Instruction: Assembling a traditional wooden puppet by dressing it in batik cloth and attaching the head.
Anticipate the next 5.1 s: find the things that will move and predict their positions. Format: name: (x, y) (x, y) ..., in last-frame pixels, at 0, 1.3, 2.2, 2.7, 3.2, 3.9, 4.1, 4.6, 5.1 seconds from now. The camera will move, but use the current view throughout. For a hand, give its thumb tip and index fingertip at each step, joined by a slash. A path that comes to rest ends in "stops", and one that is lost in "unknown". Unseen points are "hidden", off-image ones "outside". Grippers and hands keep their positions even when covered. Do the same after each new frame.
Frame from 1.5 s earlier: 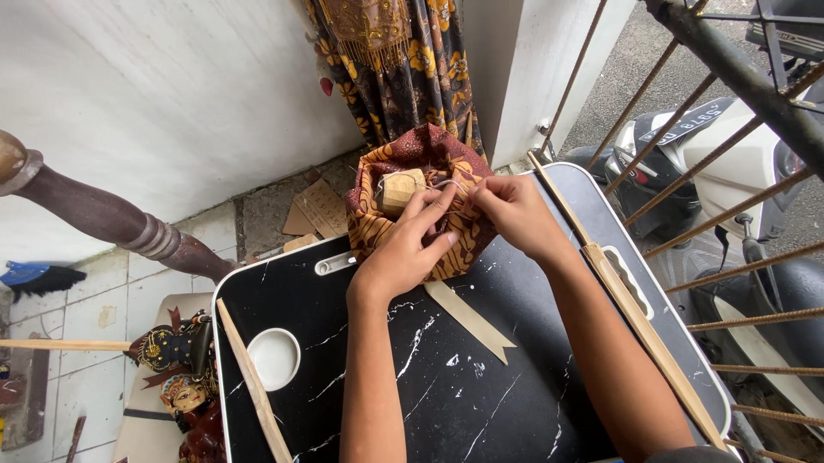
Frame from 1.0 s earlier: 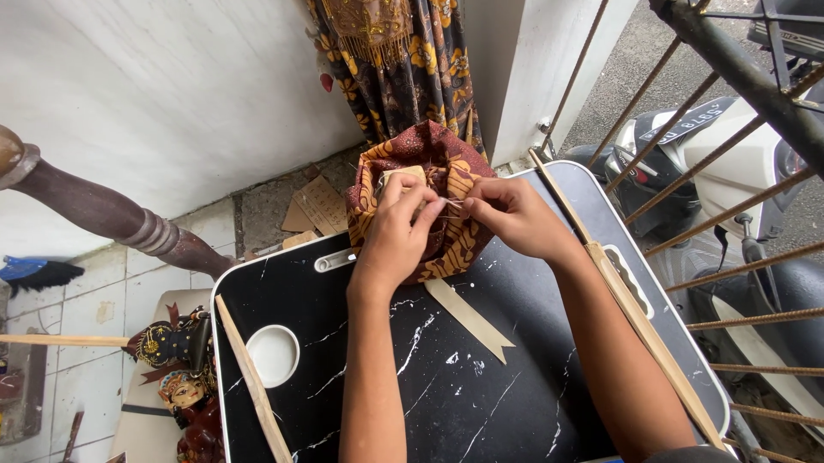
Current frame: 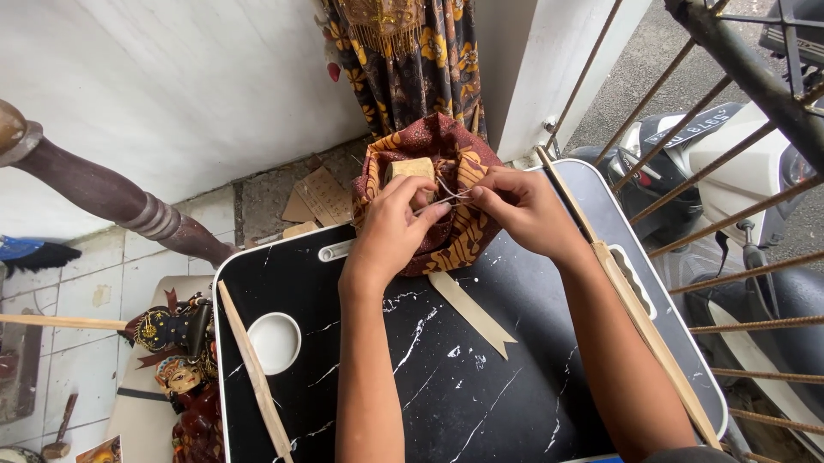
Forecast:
thin white string: (453, 197) (440, 196) (435, 200) (436, 195) (437, 201) (438, 199) (442, 192) (450, 186) (444, 185)
left hand: (444, 206)/(435, 192) (396, 200)/(389, 219) (431, 215)/(432, 232) (433, 215)/(432, 237) (427, 226)/(425, 243) (422, 229)/(422, 245) (426, 210)/(423, 228) (424, 176)/(437, 187) (421, 174)/(431, 164)
right hand: (469, 194)/(470, 211) (490, 174)/(513, 185) (451, 195)/(452, 192) (431, 173)/(465, 184) (434, 173)/(464, 182) (460, 159)/(477, 178) (460, 159)/(477, 180) (470, 157)/(471, 178) (467, 170)/(458, 163)

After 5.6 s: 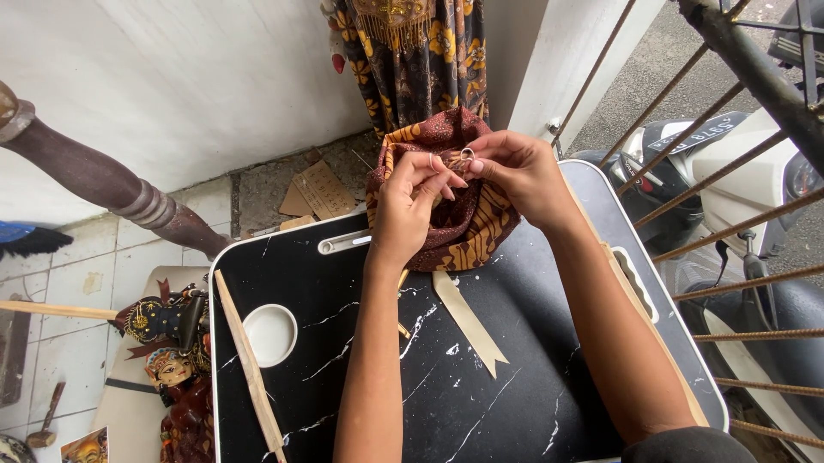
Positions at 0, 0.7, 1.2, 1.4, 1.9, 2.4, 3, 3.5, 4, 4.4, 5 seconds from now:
thin white string: (457, 162) (465, 173) (458, 174) (458, 174) (464, 168) (458, 178) (452, 176) (453, 175) (451, 178) (450, 177) (459, 184)
left hand: (445, 170)/(448, 170) (463, 173)/(454, 174) (451, 168)/(440, 171) (452, 168)/(444, 171) (462, 173)/(455, 170) (445, 167)/(446, 165) (436, 166)/(446, 158) (445, 169)/(450, 172) (446, 158)/(452, 178) (439, 154)/(441, 176) (427, 212)/(421, 224)
right hand: (464, 167)/(466, 150) (463, 166)/(464, 158) (458, 174)/(453, 162) (453, 177)/(452, 163) (473, 157)/(466, 158) (467, 178)/(461, 183) (460, 171)/(455, 168) (459, 172)/(455, 170) (454, 175)/(448, 173) (455, 170)/(453, 173) (486, 147)/(490, 157)

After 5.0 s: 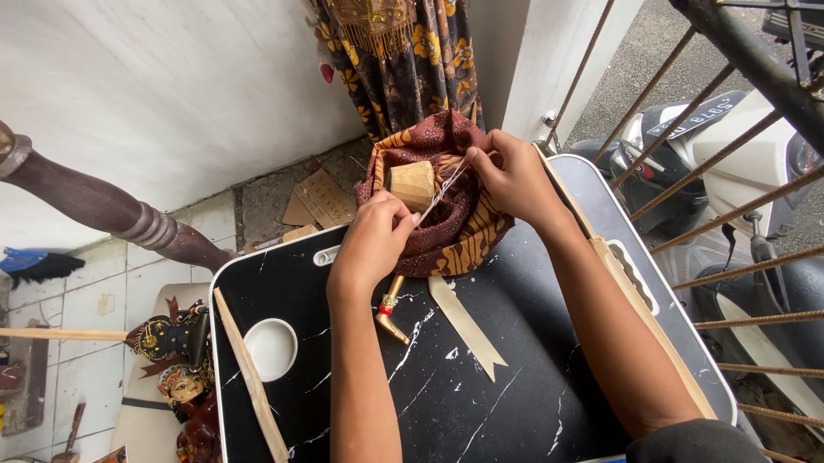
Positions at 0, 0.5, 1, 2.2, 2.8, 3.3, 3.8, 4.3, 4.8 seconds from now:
left hand: (415, 218)/(409, 231) (415, 217)/(412, 231) (426, 206)/(423, 219) (424, 224)/(423, 230) (426, 200)/(400, 164) (444, 206)/(410, 176) (442, 201)/(414, 173) (427, 201)/(402, 181) (434, 195)/(411, 186)
right hand: (471, 150)/(475, 159) (488, 131)/(485, 142) (462, 152)/(460, 160) (462, 159)/(456, 162) (464, 192)/(487, 169) (494, 191)/(492, 167) (469, 183)/(479, 157) (463, 192)/(461, 152) (451, 191)/(449, 145)

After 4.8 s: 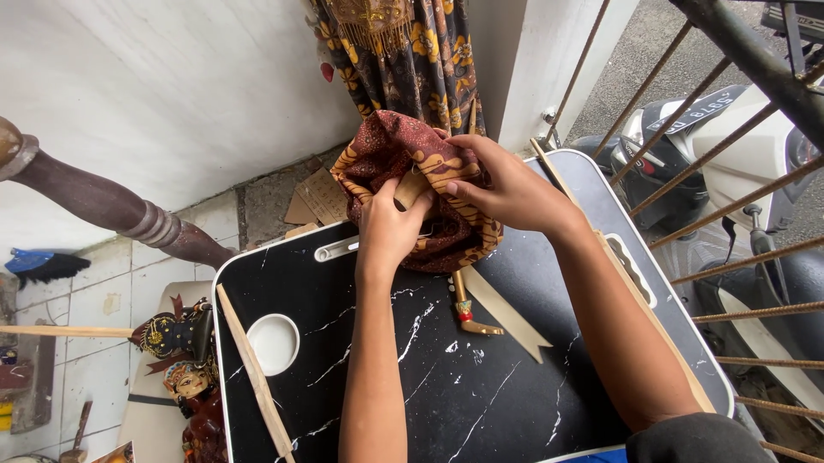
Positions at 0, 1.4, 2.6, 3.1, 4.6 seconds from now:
wooden puppet body in maroon batik cloth: (420, 192) (440, 227) (441, 211) stops
left hand: (431, 190)/(410, 182) (413, 162)/(412, 161) outside/(811, 134) outside unknown
right hand: (447, 186)/(445, 141) (455, 166)/(450, 147) outside unknown

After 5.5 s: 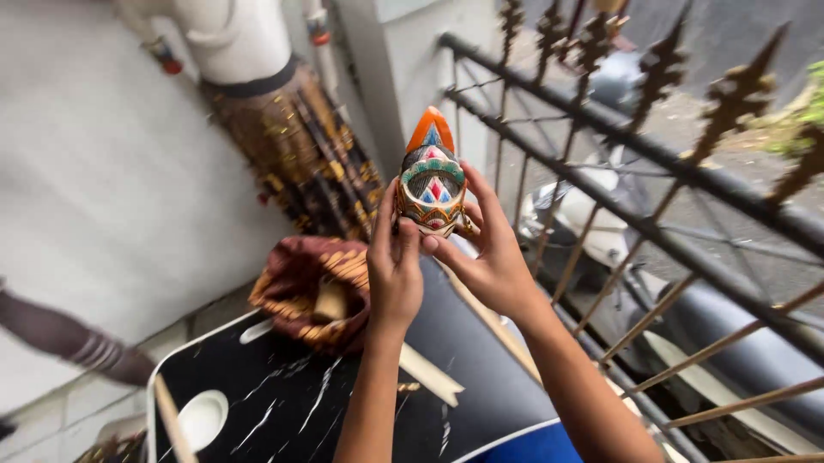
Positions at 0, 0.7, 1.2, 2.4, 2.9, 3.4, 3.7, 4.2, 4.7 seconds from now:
wooden puppet body in maroon batik cloth: (315, 293) (315, 293) (315, 293) (315, 293) (330, 290) (326, 284) (322, 291) (319, 305) (317, 312)
painted puppet head with orange crown: (431, 180) (201, 338) (177, 382) (212, 379) stops
left hand: (408, 220)/(393, 183) (167, 370)/(152, 348) (129, 405)/(125, 390) (210, 345)/(212, 337) (345, 306)/(318, 283) (329, 296)/(303, 280) (321, 308)/(297, 297) (329, 326)/(308, 322) (289, 325)/(287, 330)
right hand: (421, 243)/(461, 164) (199, 378)/(206, 313) (167, 409)/(168, 354) (258, 321)/(250, 297) (357, 329)/(357, 258) (360, 309)/(357, 247) (369, 308)/(354, 244) (353, 318)/(336, 274) (349, 324)/(325, 275)

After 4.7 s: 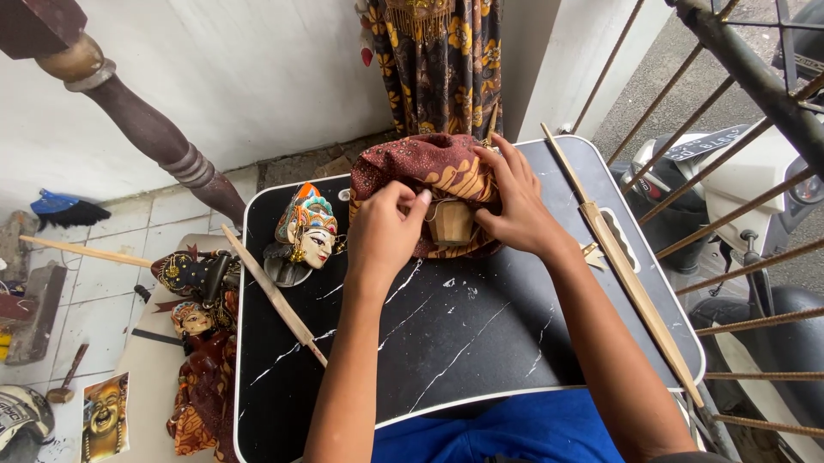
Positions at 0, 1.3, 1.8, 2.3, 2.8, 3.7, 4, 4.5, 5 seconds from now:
wooden puppet body in maroon batik cloth: (429, 193) (426, 199) (426, 199) (426, 199) (445, 199) (444, 195) (445, 196) (438, 197) (460, 193)
long tapered wooden rod: (622, 265) (622, 265) (618, 259) (584, 304) (485, 358) (476, 377) (477, 363) (473, 294) (474, 246)
left hand: (425, 195)/(416, 200) (591, 170)/(589, 159) (582, 193)/(583, 178) (512, 170)/(519, 160) (483, 208)/(465, 202) (463, 211)/(448, 186) (459, 156)/(433, 136) (470, 125)/(435, 139) (456, 98)/(433, 139)
right hand: (481, 217)/(472, 152) (619, 184)/(633, 148) (595, 218)/(599, 189) (570, 248)/(552, 200) (478, 314)/(472, 290) (460, 252)/(478, 221) (461, 254)/(463, 229) (464, 192)/(459, 189) (462, 149)/(461, 151)

